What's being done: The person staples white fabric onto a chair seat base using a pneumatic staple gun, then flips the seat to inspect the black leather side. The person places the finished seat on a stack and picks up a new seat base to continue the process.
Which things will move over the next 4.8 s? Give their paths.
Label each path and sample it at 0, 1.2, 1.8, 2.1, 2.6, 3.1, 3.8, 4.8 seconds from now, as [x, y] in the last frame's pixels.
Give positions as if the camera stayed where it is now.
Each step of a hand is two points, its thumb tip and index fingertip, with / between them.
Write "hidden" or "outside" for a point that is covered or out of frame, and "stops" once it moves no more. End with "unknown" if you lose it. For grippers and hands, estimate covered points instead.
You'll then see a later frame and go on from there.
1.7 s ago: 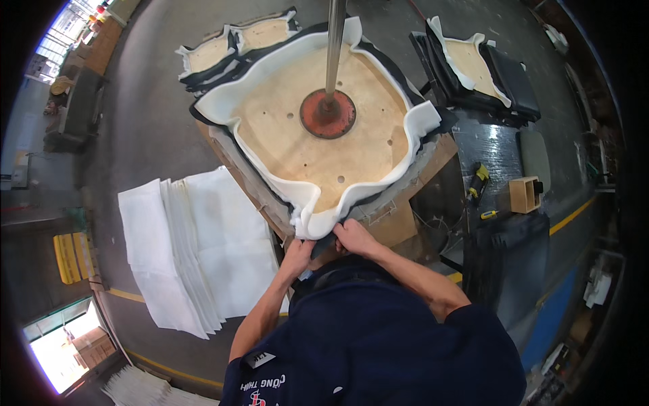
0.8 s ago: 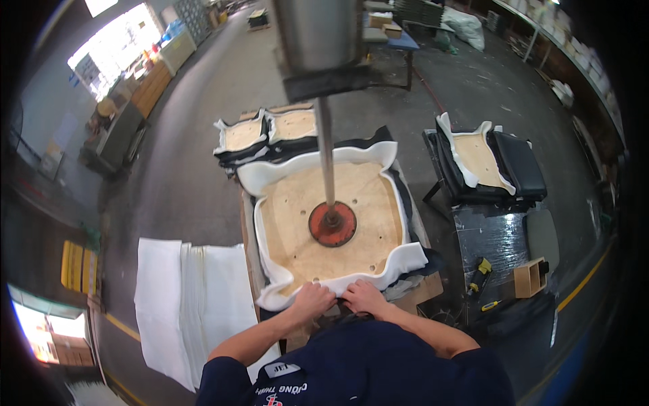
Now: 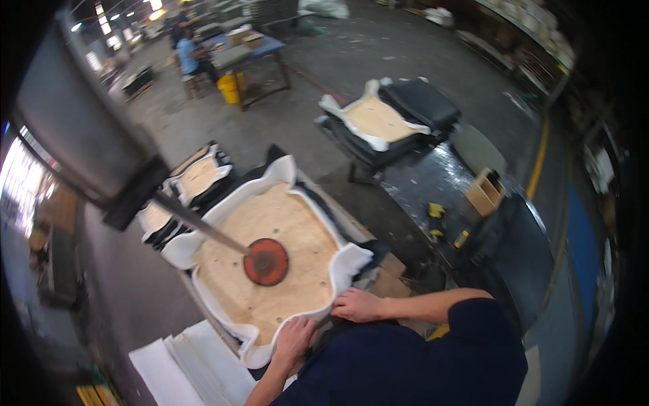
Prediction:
left hand: [319, 331]/[313, 328] [331, 318]/[321, 320] [331, 316]/[326, 318] [336, 314]/[329, 316] [338, 306]/[330, 308] [343, 303]/[333, 303] [340, 306]/[333, 310] [327, 327]/[313, 308]
right hand: [339, 318]/[335, 314] [349, 309]/[346, 304] [353, 301]/[355, 299] [354, 301]/[347, 298] [354, 294]/[349, 289] [355, 292]/[351, 286] [350, 296]/[351, 295] [415, 226]/[412, 226]

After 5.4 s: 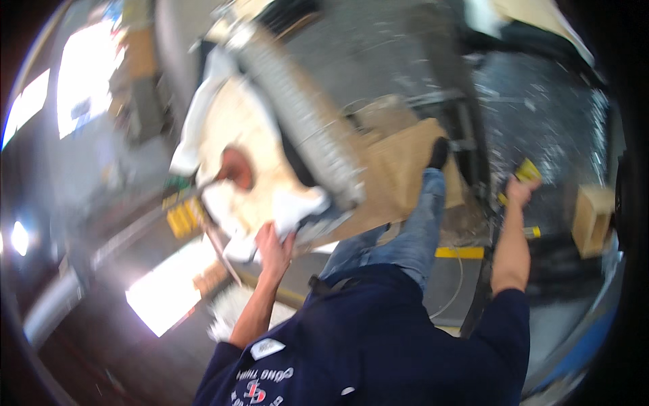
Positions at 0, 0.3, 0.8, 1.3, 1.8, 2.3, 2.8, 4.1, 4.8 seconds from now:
plywood chair seat with white padding and black leather: [241, 162] [244, 183] [246, 177] [246, 172] [244, 173] [243, 175] [243, 175] [232, 187] [241, 180]
yellow pneumatic staple gun: [523, 177] [519, 188] [423, 250] [334, 238] [300, 214] [298, 210] [287, 219] [324, 205] [316, 243]
left hand: [292, 234]/[281, 223] [298, 236]/[285, 228] [318, 222]/[300, 209] [309, 208]/[297, 203] [304, 201]/[293, 192] [301, 195]/[286, 191] [299, 195]/[285, 193] [298, 238]/[287, 228] [300, 223]/[289, 222]
right hand: [511, 176]/[538, 179] [510, 188]/[524, 180] [406, 258]/[420, 233] [337, 253]/[320, 218] [305, 232]/[298, 198] [305, 224]/[294, 190] [296, 232]/[286, 197] [325, 219]/[315, 181] [317, 259]/[310, 221]

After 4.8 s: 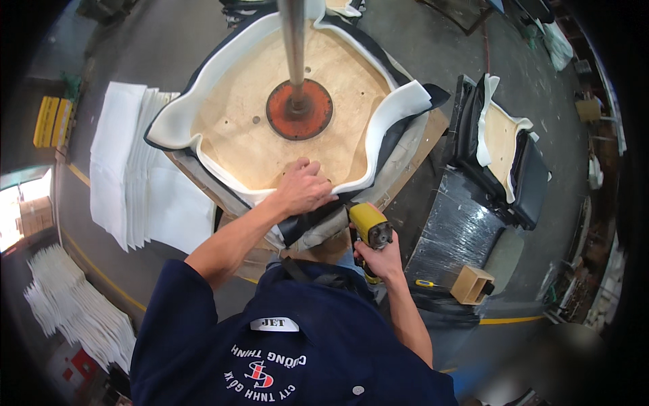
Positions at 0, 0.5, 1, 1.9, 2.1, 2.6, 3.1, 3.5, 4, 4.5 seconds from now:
yellow pneumatic staple gun: [370, 228] [361, 215] [356, 211] [399, 190] [397, 195] [392, 188] [387, 187] [387, 180] [384, 181] [394, 184]
left hand: [332, 202]/[318, 195] [335, 197]/[321, 181] [335, 194]/[324, 176] [342, 195]/[328, 174] [359, 188]/[334, 167] [356, 183]/[337, 178] [355, 178]/[338, 175] [356, 171]/[341, 164] [358, 168]/[345, 161] [355, 187]/[335, 174]
right hand: [357, 245]/[365, 207] [351, 232]/[354, 194] [344, 230]/[348, 192] [386, 204]/[384, 184] [383, 209]/[381, 190] [378, 206]/[376, 182] [376, 207]/[377, 171] [374, 197]/[375, 165] [375, 199]/[374, 165] [381, 203]/[386, 164]

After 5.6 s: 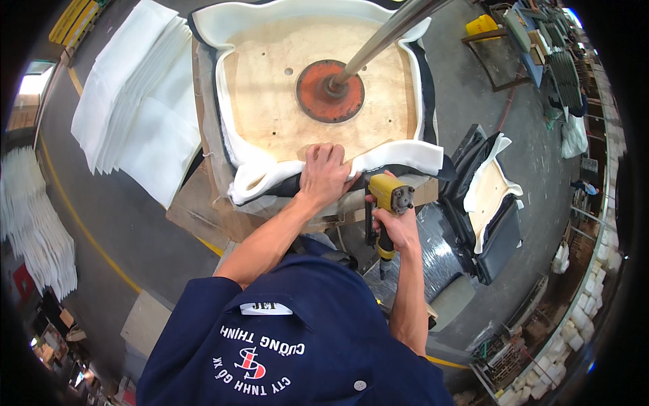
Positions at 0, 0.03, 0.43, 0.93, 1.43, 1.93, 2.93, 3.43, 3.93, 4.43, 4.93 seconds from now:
yellow pneumatic staple gun: [390, 197] [390, 196] [387, 195] [380, 193] [384, 205] [382, 200] [379, 200] [382, 200] [373, 192] [371, 192] [371, 201]
left hand: [357, 176]/[344, 169] [357, 176]/[344, 170] [358, 177]/[343, 173] [356, 172]/[342, 167] [348, 189]/[333, 170] [350, 179]/[336, 172] [356, 174]/[342, 171] [346, 182]/[334, 171] [345, 176]/[334, 170] [349, 173]/[336, 170] [343, 178]/[334, 170]
right hand: [375, 214]/[384, 174] [374, 213]/[382, 174] [373, 210]/[380, 174] [366, 209]/[374, 174] [368, 220]/[383, 183] [365, 216]/[375, 177] [363, 215]/[376, 178] [365, 216]/[376, 176] [359, 208]/[368, 172] [358, 209]/[367, 170] [354, 217]/[369, 177]

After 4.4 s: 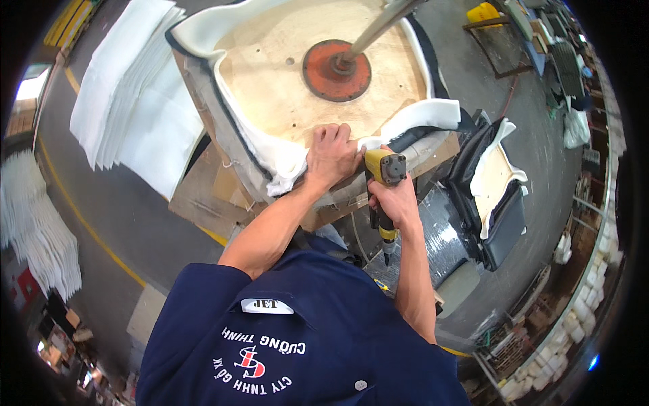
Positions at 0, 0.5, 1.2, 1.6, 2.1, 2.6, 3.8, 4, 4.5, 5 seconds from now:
yellow pneumatic staple gun: [385, 171] [385, 179] [380, 185] [377, 174] [372, 178] [370, 181] [378, 194] [385, 227] [383, 238] [393, 221]
left hand: [362, 152]/[348, 150] [356, 157]/[347, 149] [351, 170]/[352, 125] [354, 166]/[356, 125] [348, 170]/[357, 126] [343, 169]/[355, 127] [350, 165]/[360, 126] [352, 154]/[355, 120] [324, 153]/[315, 132] [354, 175]/[350, 163]
right hand: [373, 188]/[381, 149] [370, 196]/[382, 156] [364, 199]/[379, 158] [361, 190]/[373, 153] [356, 193]/[368, 158] [353, 198]/[366, 158] [361, 209]/[379, 170] [368, 238]/[388, 201] [368, 251]/[387, 216] [376, 232]/[398, 198]

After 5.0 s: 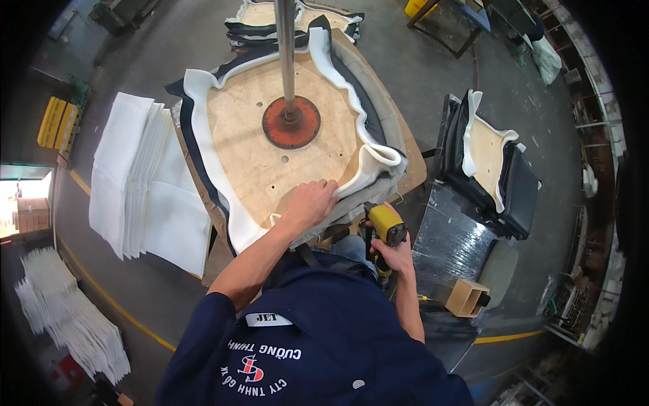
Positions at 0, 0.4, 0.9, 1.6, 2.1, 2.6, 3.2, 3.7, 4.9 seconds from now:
yellow pneumatic staple gun: [386, 227] [388, 216] [390, 205] [389, 202] [379, 184] [378, 173] [385, 183] [374, 171] [368, 207]
left hand: [337, 200]/[330, 192] [346, 210]/[329, 191] [341, 188]/[331, 177] [347, 188]/[332, 177] [342, 179]/[326, 174] [349, 184]/[333, 172] [351, 182]/[337, 175] [350, 176]/[339, 166] [323, 215]/[309, 206]
right hand: [374, 243]/[384, 205] [378, 233]/[383, 195] [382, 223]/[380, 186] [383, 219]/[379, 183] [372, 204]/[363, 172] [372, 188]/[363, 170] [378, 202]/[373, 168] [369, 187]/[362, 161] [358, 222]/[363, 187]

